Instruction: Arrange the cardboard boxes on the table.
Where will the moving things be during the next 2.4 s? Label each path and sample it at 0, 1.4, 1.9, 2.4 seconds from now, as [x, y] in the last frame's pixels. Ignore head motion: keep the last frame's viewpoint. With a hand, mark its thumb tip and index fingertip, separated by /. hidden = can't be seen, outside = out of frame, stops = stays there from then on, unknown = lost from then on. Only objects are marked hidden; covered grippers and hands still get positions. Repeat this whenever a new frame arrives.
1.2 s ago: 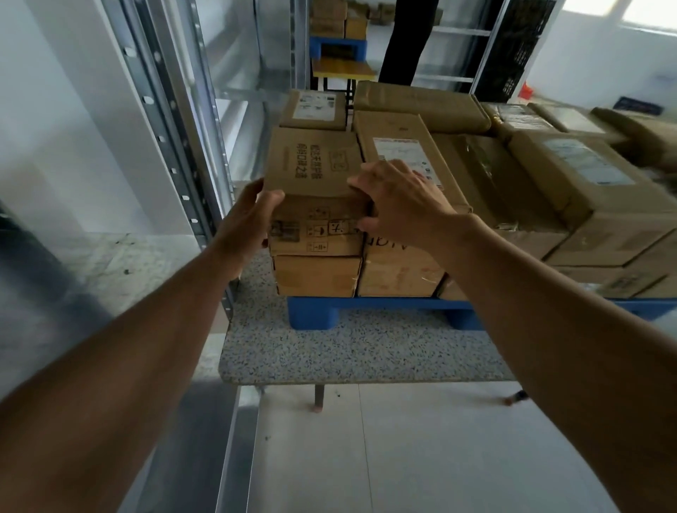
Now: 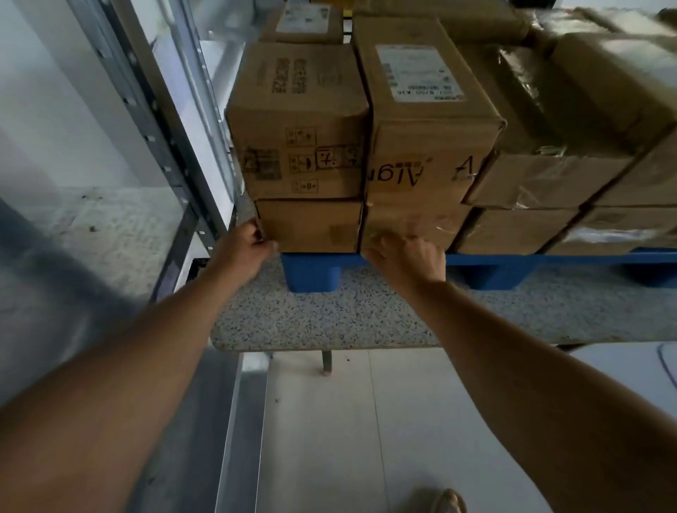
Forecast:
left hand: [278, 238]/[275, 223] [339, 272]/[278, 241] [555, 262]/[515, 255] [553, 237]/[539, 248]
right hand: [362, 241]/[377, 244] [504, 266]/[521, 271] outside [626, 247]/[628, 252]

